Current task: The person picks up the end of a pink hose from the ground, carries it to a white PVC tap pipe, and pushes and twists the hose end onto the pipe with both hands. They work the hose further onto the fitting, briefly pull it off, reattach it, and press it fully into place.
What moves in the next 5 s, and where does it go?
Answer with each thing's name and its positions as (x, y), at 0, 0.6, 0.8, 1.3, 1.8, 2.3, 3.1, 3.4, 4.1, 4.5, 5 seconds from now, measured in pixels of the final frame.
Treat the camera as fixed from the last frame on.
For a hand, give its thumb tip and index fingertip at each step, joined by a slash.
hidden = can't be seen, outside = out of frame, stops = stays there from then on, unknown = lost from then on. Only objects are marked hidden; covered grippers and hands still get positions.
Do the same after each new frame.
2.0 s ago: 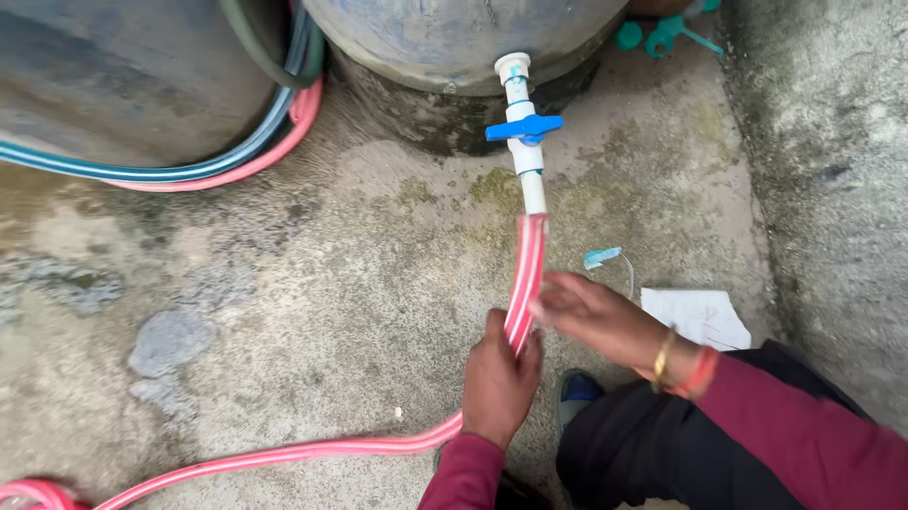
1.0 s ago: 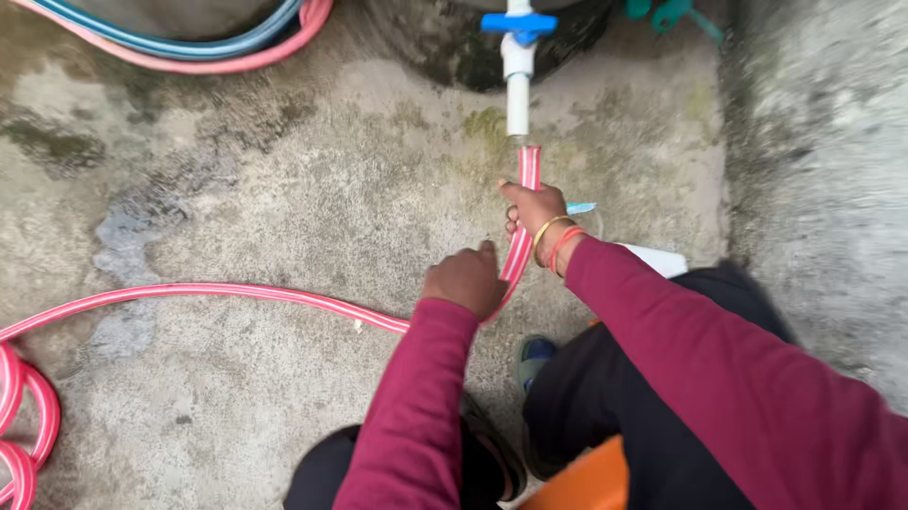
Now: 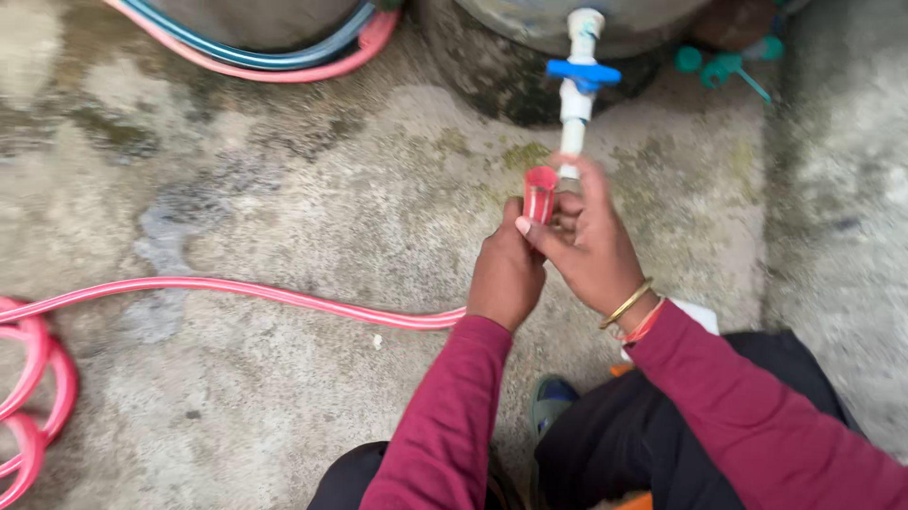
pink hose with white stripes: (305, 300) (289, 258) (302, 252) (307, 260) (320, 268) (325, 272) (337, 265) stops
left hand: (540, 240)/(528, 209) (515, 180)/(509, 148) (490, 147)/(506, 167) (491, 156)/(514, 177) (523, 211)/(524, 201) (504, 238)/(489, 233) (509, 277)/(508, 264) (507, 278)/(506, 265) (518, 286)/(506, 271) (512, 283)/(505, 270) (508, 288)/(501, 273)
right hand: (529, 224)/(549, 171) (522, 173)/(534, 143) (510, 188)/(516, 160) (517, 193)/(529, 175) (514, 170)/(530, 189) (520, 167)/(535, 190) (525, 167)/(537, 187) (528, 168)/(543, 184) (533, 173)/(549, 189) (527, 167)/(542, 184) (526, 169)/(534, 183)

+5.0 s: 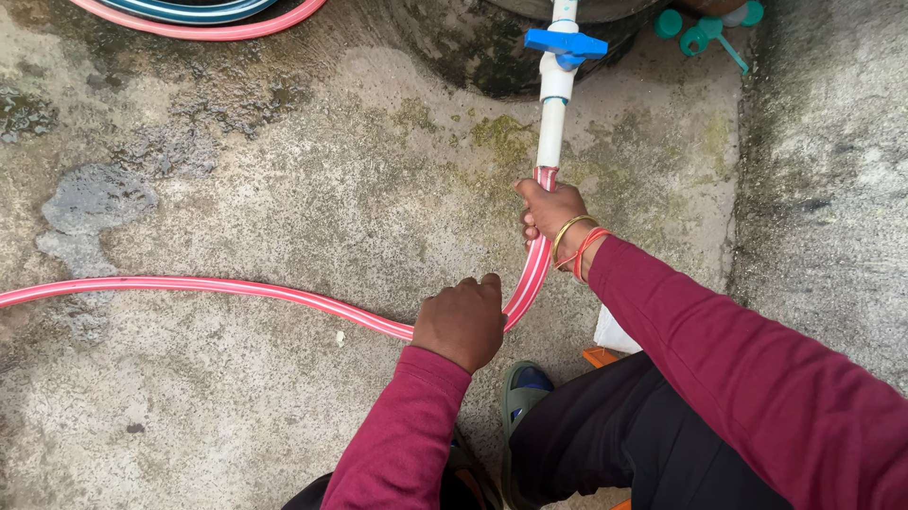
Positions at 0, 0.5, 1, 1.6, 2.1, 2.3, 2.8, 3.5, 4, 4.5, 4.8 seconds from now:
pink hose with white stripes: (304, 297) (301, 301) (302, 296) (306, 295) (310, 296) (314, 295) (313, 291) (316, 283) (320, 280) (316, 292) (314, 294)
left hand: (493, 311)/(484, 292) (497, 311)/(488, 292) (502, 316)/(486, 291) (487, 299)/(485, 290) (485, 300)/(482, 294) (485, 301)/(482, 295) (487, 300)/(484, 292) (545, 288)/(514, 243) (547, 278)/(536, 269) (533, 287)/(527, 274) (520, 297)/(515, 276)
right hand: (512, 179)/(522, 195) (504, 177)/(521, 194) (497, 171)/(510, 175) (500, 156)/(503, 164) (492, 169)/(528, 175) (494, 172)/(529, 174) (505, 157)/(527, 181) (506, 171)/(533, 192) (520, 190)/(542, 177) (550, 164)/(546, 174) (555, 183)/(539, 194)

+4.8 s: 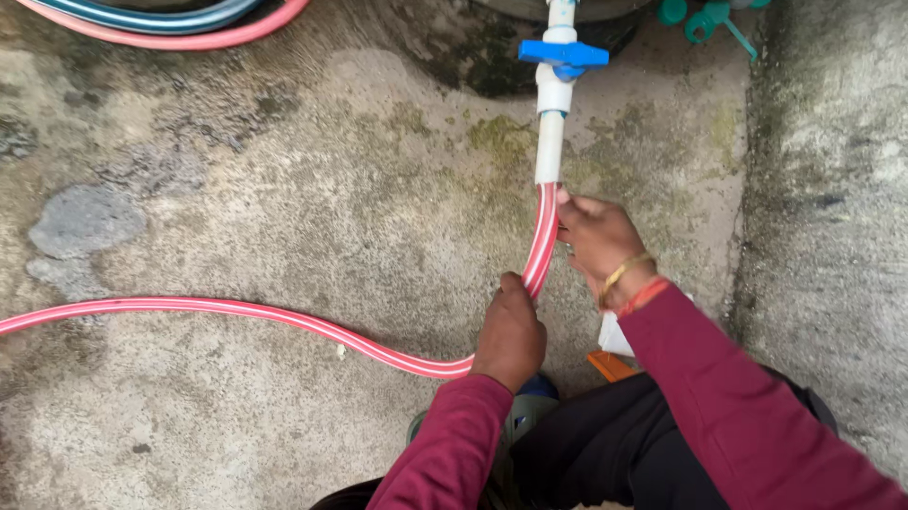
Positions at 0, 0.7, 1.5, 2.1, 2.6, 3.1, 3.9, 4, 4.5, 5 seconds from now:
pink hose with white stripes: (309, 323) (313, 321) (318, 324) (328, 306) (329, 305) (331, 304) (328, 316) stops
left hand: (523, 316)/(517, 294) (547, 287)/(517, 289) (536, 282)/(511, 283) (532, 278)/(511, 277) (538, 278)/(515, 276) (548, 273)/(525, 282) (534, 278)/(511, 283) stops
right hand: (557, 201)/(540, 210) (547, 193)/(536, 210) (509, 173)/(518, 189) (492, 176)/(506, 188) (496, 197)/(524, 195) (548, 184)/(527, 199) (555, 191)/(526, 206) (554, 190)/(526, 205) (557, 187)/(527, 201) (548, 187)/(523, 200)

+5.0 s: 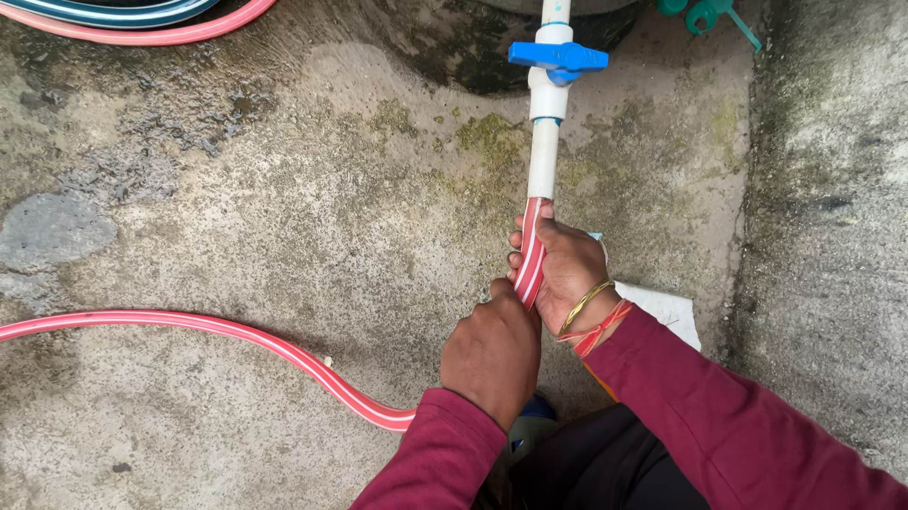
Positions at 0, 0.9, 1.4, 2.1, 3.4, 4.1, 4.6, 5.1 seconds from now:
pink hose with white stripes: (301, 358) (301, 351) (303, 348) (299, 345) (315, 347) stops
left hand: (524, 307)/(502, 311) (538, 320)/(516, 304) (517, 321)/(502, 293) (531, 258)/(515, 260) (526, 262)/(515, 265) (514, 303)/(503, 288) (512, 303)/(505, 279) (534, 321)/(527, 291)
right hand: (543, 209)/(516, 221) (513, 252)/(513, 223) (513, 234)/(513, 209) (503, 229)/(512, 198) (503, 234)/(510, 212) (506, 236)/(513, 210) (510, 220)/(517, 212) (511, 205)/(527, 215)

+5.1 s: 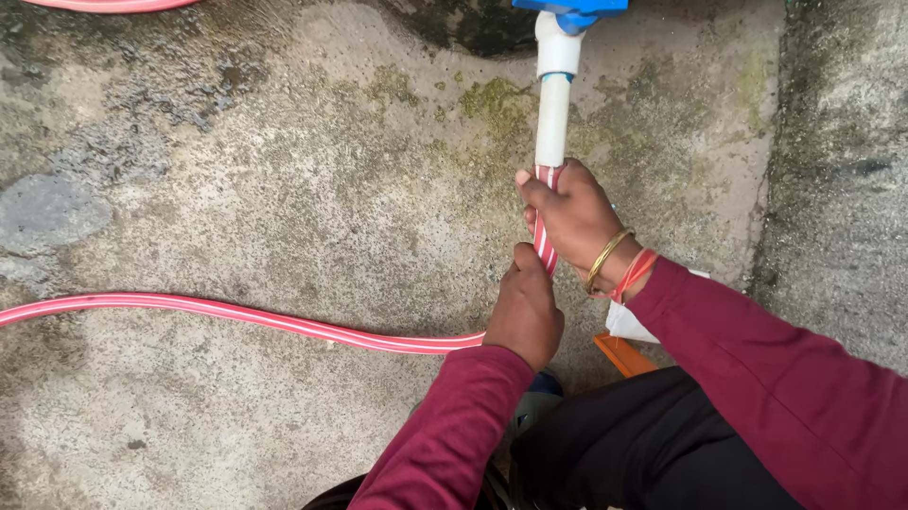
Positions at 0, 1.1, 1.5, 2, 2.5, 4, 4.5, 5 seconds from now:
pink hose with white stripes: (304, 327) (304, 349) (301, 352) (307, 345) (299, 337) (298, 331) (301, 330) (308, 330)
left hand: (542, 299)/(533, 267) (539, 295)/(522, 272) (543, 293)/(526, 274) (536, 280)/(518, 264) (528, 277)/(516, 265) (535, 278)/(520, 250) (530, 272)/(515, 243) (525, 270)/(513, 241)
right hand: (515, 174)/(533, 185) (526, 178)/(523, 194) (518, 176)/(525, 193) (512, 174)/(520, 183) (509, 148)/(527, 175) (483, 187)/(524, 190) (491, 183)/(523, 184) (497, 183)/(526, 184)

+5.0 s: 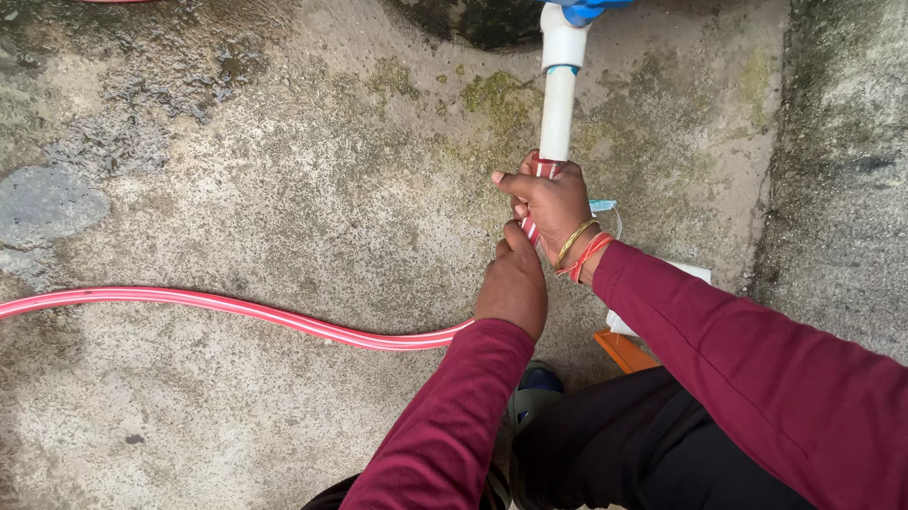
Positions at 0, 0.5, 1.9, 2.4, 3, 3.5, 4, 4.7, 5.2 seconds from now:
pink hose with white stripes: (306, 324) (307, 322) (317, 316) (315, 313) (298, 331) (284, 363) (283, 338) (293, 336) (294, 334)
left hand: (525, 266)/(514, 237) (531, 264)/(514, 241) (542, 279)/(536, 251) (571, 253)/(554, 251) (562, 262)/(533, 238) (521, 339)/(513, 331) (556, 329)/(531, 323) (552, 322)/(525, 316) (548, 319)/(523, 313)
right hand: (498, 178)/(527, 179) (501, 175)/(529, 176) (517, 184)/(529, 190) (517, 191)/(540, 186) (509, 184)/(519, 198) (518, 198)/(528, 214) (519, 182)/(529, 207) (500, 149)/(529, 171) (498, 155)/(524, 174)

